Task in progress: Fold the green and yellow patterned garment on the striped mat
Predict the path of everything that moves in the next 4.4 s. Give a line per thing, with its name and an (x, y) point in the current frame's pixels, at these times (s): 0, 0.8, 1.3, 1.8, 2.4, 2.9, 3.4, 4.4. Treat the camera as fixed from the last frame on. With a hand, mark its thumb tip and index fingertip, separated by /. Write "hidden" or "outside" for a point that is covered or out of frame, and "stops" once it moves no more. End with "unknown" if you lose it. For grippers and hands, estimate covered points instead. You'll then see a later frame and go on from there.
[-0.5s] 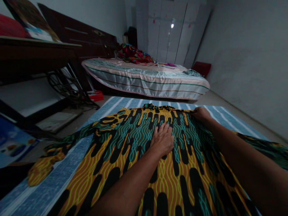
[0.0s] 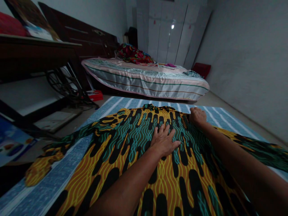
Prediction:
green and yellow patterned garment: (155, 165) (150, 167) (149, 166) (149, 165) (148, 162) (152, 161) (155, 160) (156, 159)
left hand: (180, 142)/(175, 131) (180, 142)/(175, 132) (175, 144)/(176, 131) (180, 142)/(175, 131) (180, 142)/(174, 131) (171, 137)/(172, 125) (147, 114)/(150, 113) (142, 107)/(143, 106)
right hand: (190, 114)/(190, 112) (158, 114)/(159, 114) (150, 116)/(150, 115) (168, 112)/(167, 113) (173, 117)/(173, 114) (167, 117)/(162, 116) (158, 126)/(157, 126) (157, 126)/(158, 126)

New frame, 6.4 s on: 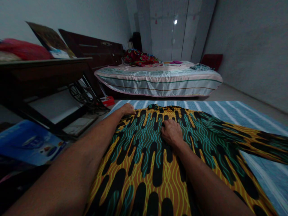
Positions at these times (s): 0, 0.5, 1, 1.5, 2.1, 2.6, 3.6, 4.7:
left hand: (136, 113)/(133, 113) (134, 110)/(132, 108) (153, 114)/(153, 114) (170, 114)/(169, 117) (171, 116)/(172, 117) (175, 117)/(179, 117) (175, 112)/(177, 113) (173, 128)/(174, 120)
right hand: (163, 127)/(164, 126) (162, 126)/(163, 125) (162, 126)/(163, 125) (163, 126)/(164, 122) (163, 125)/(164, 121) (163, 126)/(164, 122) (163, 128)/(163, 123) (174, 121)/(172, 116)

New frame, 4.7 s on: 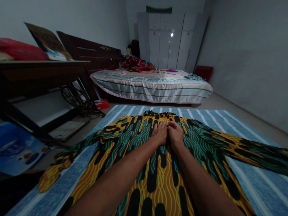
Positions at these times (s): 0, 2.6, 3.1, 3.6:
left hand: (168, 134)/(169, 126) (174, 132)/(172, 125) stops

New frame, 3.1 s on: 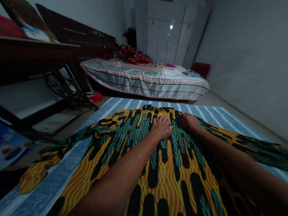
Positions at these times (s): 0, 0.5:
right hand: (181, 119)/(181, 119) (185, 131)/(184, 130)

